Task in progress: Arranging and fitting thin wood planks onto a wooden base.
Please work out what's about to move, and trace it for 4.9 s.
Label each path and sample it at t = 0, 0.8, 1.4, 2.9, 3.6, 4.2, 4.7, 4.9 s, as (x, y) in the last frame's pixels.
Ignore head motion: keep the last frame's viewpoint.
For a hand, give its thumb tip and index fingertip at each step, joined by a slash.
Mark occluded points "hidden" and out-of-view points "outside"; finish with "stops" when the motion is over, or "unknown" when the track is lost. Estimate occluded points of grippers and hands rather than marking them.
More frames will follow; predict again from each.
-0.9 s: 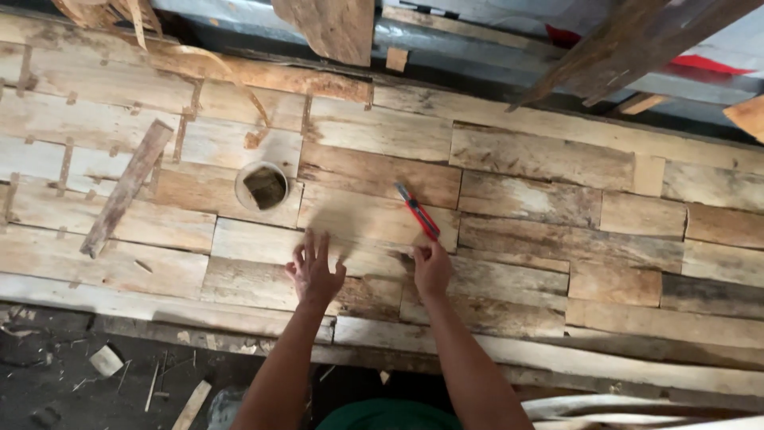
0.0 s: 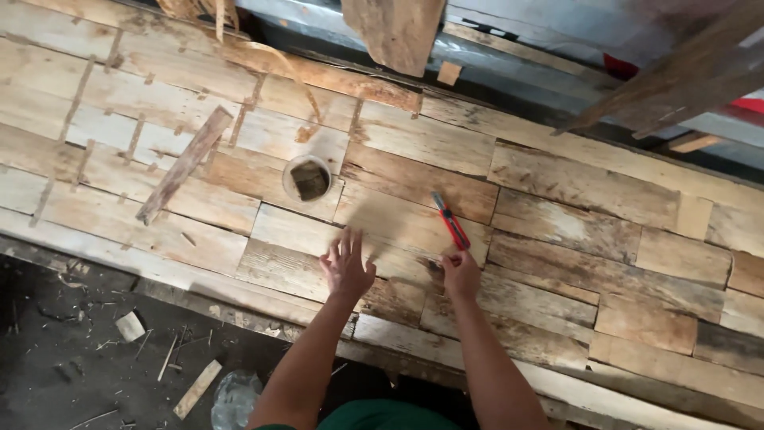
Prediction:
narrow dark wooden strip: (184, 166) (184, 166) (184, 166) (184, 166) (214, 172) (252, 180) (410, 237) (448, 247)
left hand: (369, 264)/(358, 229) (367, 267)/(355, 231) (365, 268)/(352, 234) (342, 273)/(348, 256) (223, 214)/(215, 201) (278, 224)/(284, 222) (301, 225)/(302, 215) (314, 216)/(306, 202)
right hand: (441, 256)/(452, 259) (440, 251)/(453, 255) (447, 251)/(450, 237) (351, 252)/(355, 238) (290, 244)/(293, 230) (304, 219)/(311, 210) (428, 261)/(434, 252) (457, 268)/(469, 264)

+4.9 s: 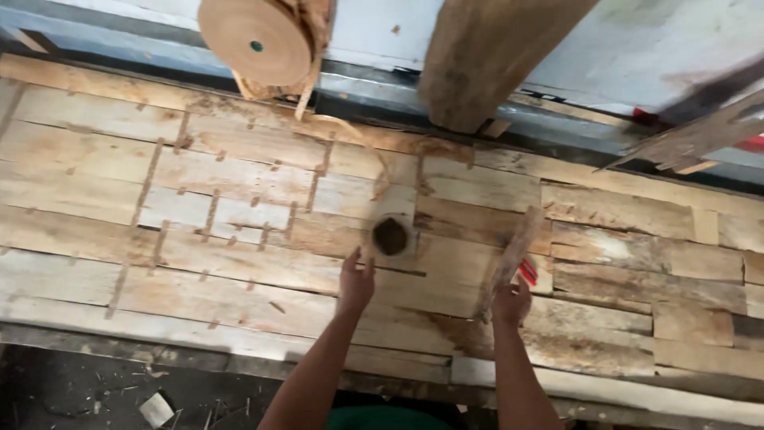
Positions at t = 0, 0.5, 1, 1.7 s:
narrow dark wooden strip: (509, 263) (533, 242) stops
clear plastic cup with dark sponge: (392, 235) (395, 231) (442, 204) (498, 201)
left hand: (373, 258)/(360, 246) (371, 243)/(364, 234) (432, 236)/(422, 227) (400, 225)/(399, 225)
right hand: (503, 280)/(512, 275) (404, 239)/(406, 223) (454, 210)/(455, 207) (459, 196)/(461, 198)

